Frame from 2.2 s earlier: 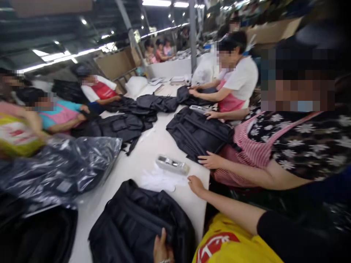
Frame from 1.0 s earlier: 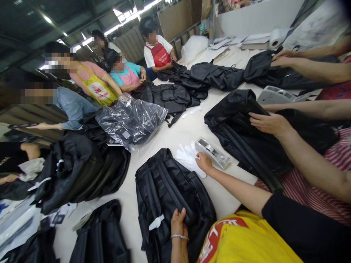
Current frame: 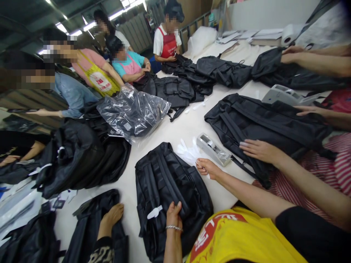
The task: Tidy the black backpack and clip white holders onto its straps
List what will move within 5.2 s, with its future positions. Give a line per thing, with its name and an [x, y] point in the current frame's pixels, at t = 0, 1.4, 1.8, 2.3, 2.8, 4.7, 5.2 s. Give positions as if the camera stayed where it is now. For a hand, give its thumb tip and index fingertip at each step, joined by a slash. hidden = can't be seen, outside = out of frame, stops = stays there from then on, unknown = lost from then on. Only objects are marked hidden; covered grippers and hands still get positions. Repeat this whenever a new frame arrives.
black backpack: [170, 199] [169, 193] [167, 193] [168, 195] [167, 198] [166, 178] [169, 169]
white strap holder: [200, 166] [181, 199] [166, 204] [168, 205] [168, 206] [175, 199] [177, 199]
left hand: [182, 202]/[179, 197] [173, 204]/[173, 202] [175, 204]/[175, 199] stops
right hand: [197, 162]/[199, 164] [175, 200]/[175, 199] [179, 198]/[179, 197] [182, 199]/[183, 201] [176, 205]/[178, 205] [179, 200]/[180, 203] [182, 195]/[179, 192]

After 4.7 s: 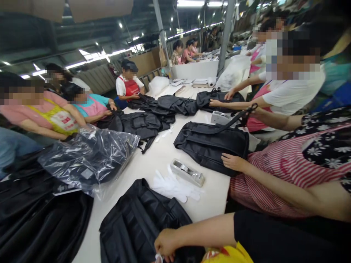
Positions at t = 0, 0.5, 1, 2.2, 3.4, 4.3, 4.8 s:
black backpack: [144, 230] [153, 229] outside outside outside outside outside
white strap holder: [159, 258] [159, 256] [161, 254] [162, 255] [159, 261] outside [166, 261]
right hand: [164, 258]/[165, 262] [167, 248]/[163, 245] [165, 257]/[166, 255] [166, 252]/[168, 253] outside outside [171, 256]/[172, 240]

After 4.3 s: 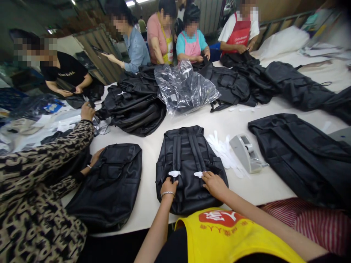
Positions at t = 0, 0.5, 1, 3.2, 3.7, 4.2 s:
black backpack: [189, 168] [188, 170] [186, 170] [149, 202] stops
white strap holder: [199, 174] [200, 175] [199, 174] [194, 179] hidden hidden
left hand: [177, 182]/[173, 179] [177, 179]/[178, 178] [180, 173]/[180, 175] unknown
right hand: [204, 184]/[200, 179] [207, 176]/[208, 171] [204, 177]/[208, 176] unknown

